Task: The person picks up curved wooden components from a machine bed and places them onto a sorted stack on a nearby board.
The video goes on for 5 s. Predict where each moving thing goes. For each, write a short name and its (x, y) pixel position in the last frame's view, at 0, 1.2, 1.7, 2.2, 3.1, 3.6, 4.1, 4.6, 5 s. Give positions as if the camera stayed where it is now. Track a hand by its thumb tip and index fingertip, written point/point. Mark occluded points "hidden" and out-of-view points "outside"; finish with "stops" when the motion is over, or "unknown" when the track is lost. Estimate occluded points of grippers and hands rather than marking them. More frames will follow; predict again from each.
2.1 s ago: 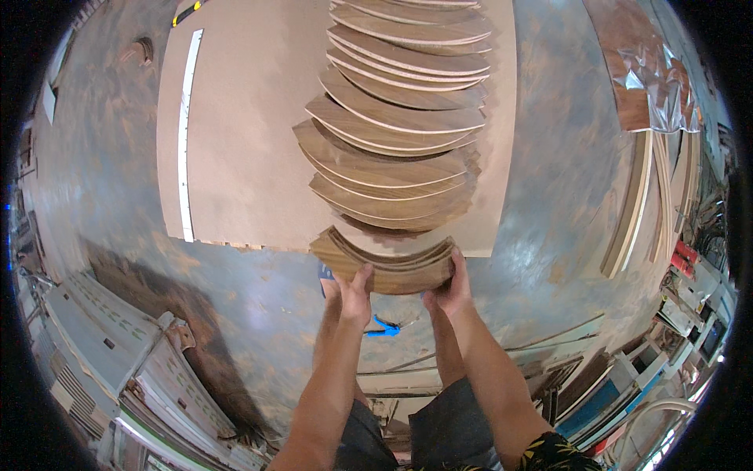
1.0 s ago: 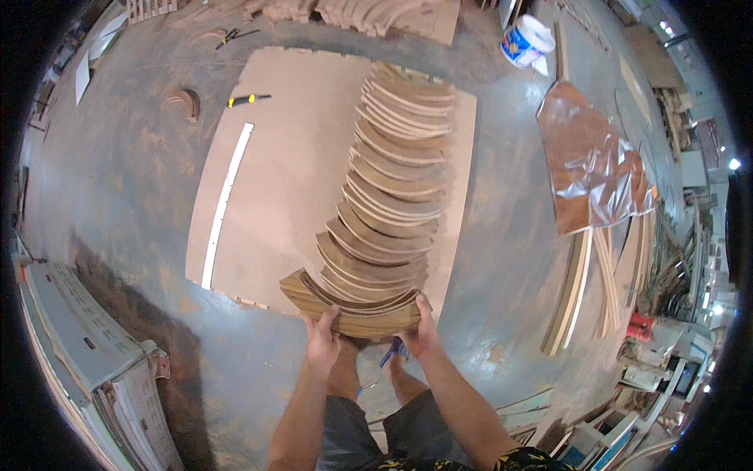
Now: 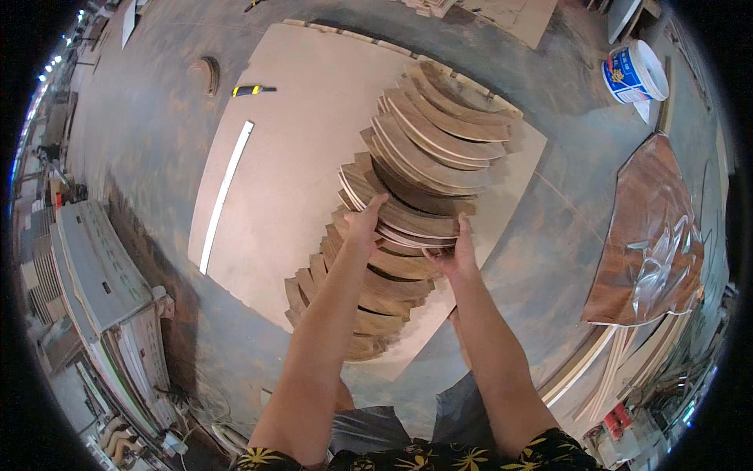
left hand: (387, 197)/(357, 214) (348, 284)/(347, 281) (333, 368)/(331, 362) (340, 438)/(344, 436) (292, 416)/(297, 411) (207, 382)/(215, 380) (122, 295)/(127, 293) (81, 238)/(86, 236) (67, 205)/(71, 203)
right hand: (464, 214)/(449, 219) (437, 204)/(438, 171) (430, 254)/(438, 224) (367, 376)/(368, 356) (257, 286)/(262, 265) (153, 264)/(155, 253) (151, 216)/(154, 209) (129, 192)/(135, 189) (118, 121)/(124, 118)

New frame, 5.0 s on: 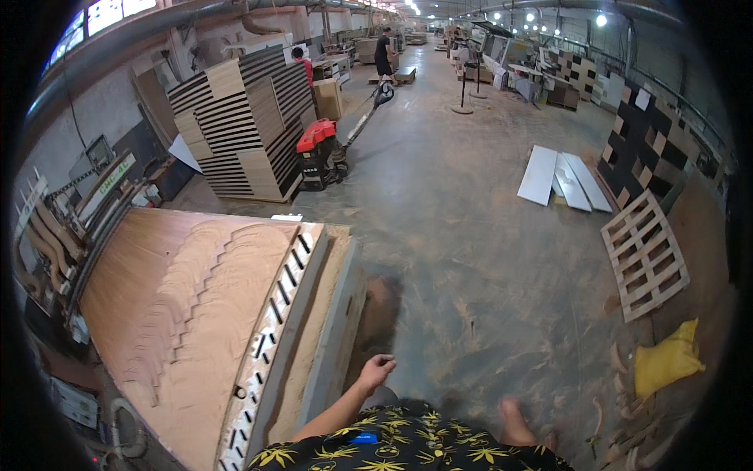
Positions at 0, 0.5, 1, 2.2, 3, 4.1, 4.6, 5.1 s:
jagged wooden offcut: hidden hidden hidden (215, 255) (213, 262) (204, 242) (211, 241) (231, 207)
left hand: (396, 362)/(394, 360) (392, 286)/(391, 289) (372, 215)/(371, 219) (232, 241)/(223, 249) (250, 262)/(250, 265) (236, 232)/(239, 241) (247, 225)/(251, 234) (266, 196)/(267, 198)
right hand: (499, 397)/(499, 397) (479, 345)/(478, 348) (459, 290)/(458, 294) (342, 189)/(344, 191) (225, 204)/(226, 207) (184, 260)/(170, 267) stops

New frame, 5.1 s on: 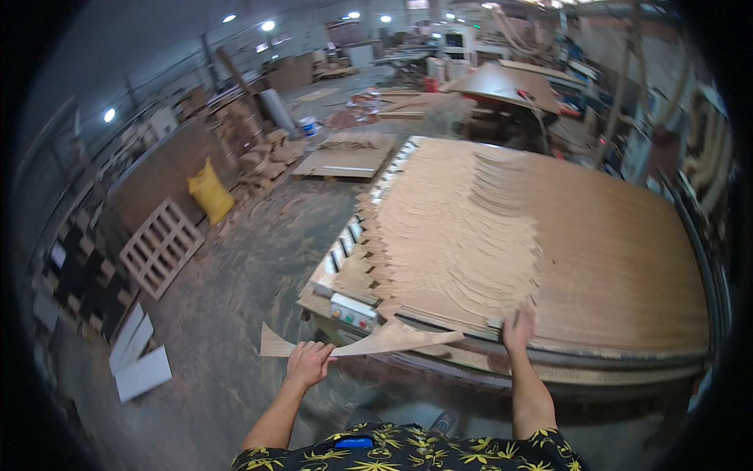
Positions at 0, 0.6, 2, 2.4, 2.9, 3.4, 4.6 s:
jagged wooden offcut: (386, 331) (235, 347) (210, 367) (173, 271) (120, 195) (118, 167) hidden
left hand: (335, 359)/(331, 351) (239, 386)/(239, 386) (217, 375)/(222, 382) (166, 300)/(167, 305) (126, 223)/(129, 224) (121, 181)/(122, 179) (227, 208)/(227, 211)
right hand: (506, 319)/(523, 303) (445, 393)/(452, 386) (303, 291)/(308, 291) (287, 293)/(290, 293) (257, 236)/(258, 238) (268, 248)/(268, 250) (246, 275)/(247, 277)

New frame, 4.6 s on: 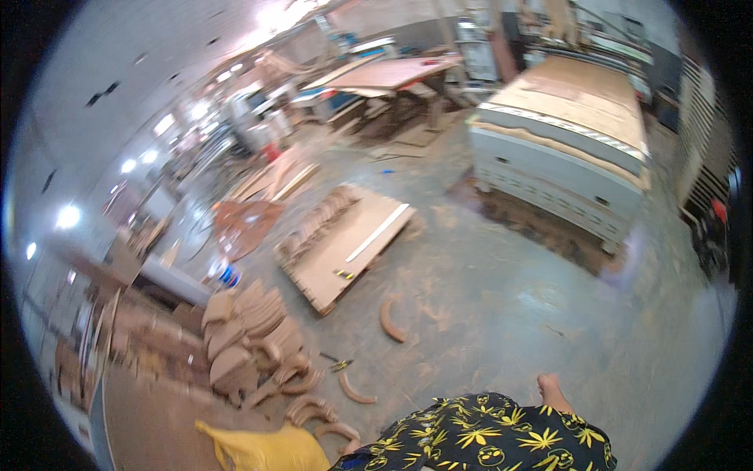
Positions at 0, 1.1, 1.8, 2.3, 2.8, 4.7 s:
left hand: (352, 428)/(357, 429) (397, 247)/(399, 250) (394, 236)/(393, 241) (391, 162)/(391, 165) (410, 152)/(409, 154) (507, 108)/(507, 110)
right hand: (539, 380)/(539, 380) (512, 305)/(515, 303) (465, 157)/(466, 154) (458, 139)/(459, 141) (467, 112)/(469, 114) (527, 92)/(533, 87)

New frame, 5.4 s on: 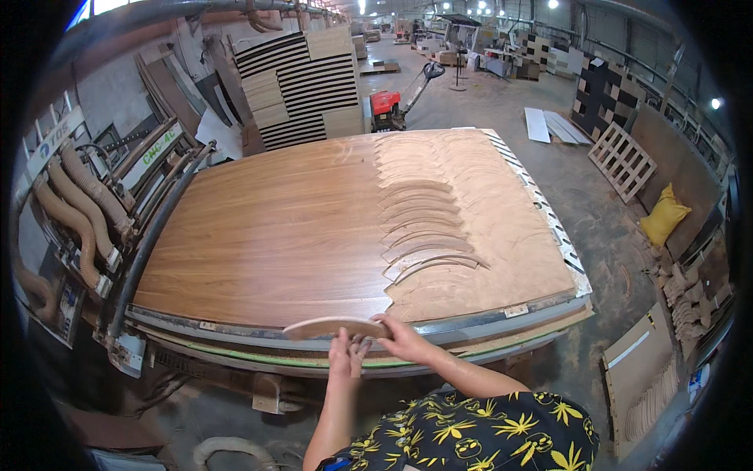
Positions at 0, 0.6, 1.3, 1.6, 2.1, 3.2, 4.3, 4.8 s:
curved wooden piece: (337, 325) (316, 372) (313, 379) (312, 387) (312, 405) (324, 383) (315, 368) (334, 375)
thin crescent wood scrap: (433, 261) (433, 261) (415, 266) (418, 285) (428, 291) stops
curved wooden piece: (431, 253) (431, 253) (431, 253) (431, 253) (418, 258) (425, 266) (328, 350) (341, 363)
left hand: (343, 333)/(346, 325) (288, 365)/(295, 361) (289, 369)/(297, 369) (286, 378)/(294, 380) (285, 400)/(293, 400) (302, 374)/(309, 375) (317, 360)/(323, 347) (312, 366)/(321, 360)
right hand: (382, 339)/(378, 317) (454, 269)/(456, 254) (429, 276)/(428, 264) (434, 293)/(433, 281) (451, 271)/(458, 256) (451, 283)/(457, 268) (351, 363)/(342, 352) (371, 343)/(366, 331)

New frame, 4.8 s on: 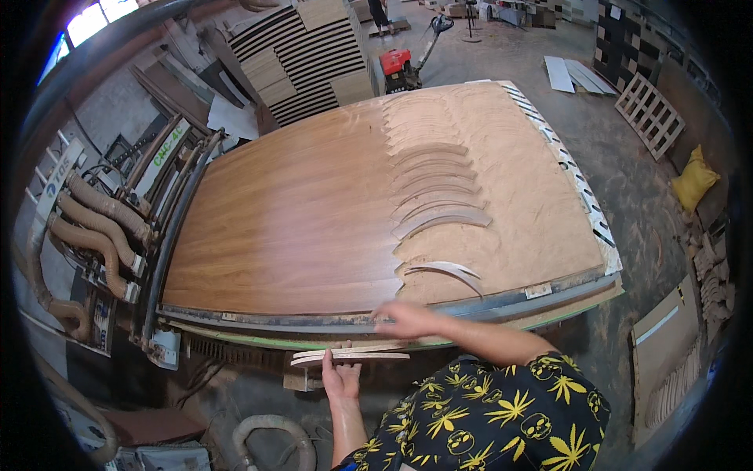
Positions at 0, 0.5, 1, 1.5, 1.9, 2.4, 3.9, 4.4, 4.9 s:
curved wooden piece: (349, 358) (352, 369) (354, 363) (350, 369) (353, 367) (353, 371) (355, 359) (344, 363) (342, 379)
curved wooden piece: (349, 351) (353, 360) (355, 355) (350, 360) (353, 359) (354, 362) (350, 356) (342, 358) (342, 371)
thin crescent wood scrap: (442, 219) (442, 219) (442, 219) (437, 223) (436, 223) (438, 244) stops
curved wooden piece: (441, 212) (441, 212) (441, 212) (441, 212) (441, 212) (435, 215) (340, 313) (340, 351) (338, 365)
left hand: (326, 351)/(336, 345) (322, 365)/(328, 362) (325, 359)/(331, 355) (322, 365)/(327, 360) (324, 363)/(330, 359) (325, 366)/(330, 362) (339, 349)/(343, 341) (318, 359)/(331, 344) (311, 376)/(318, 367)
right hand: (382, 328)/(378, 315) (470, 224)/(475, 209) (476, 229)/(476, 212) (474, 232)/(479, 210) (470, 232)/(469, 219) (477, 225)/(479, 213) (403, 306)/(397, 303) (381, 338)/(375, 329) (479, 212)/(481, 203)

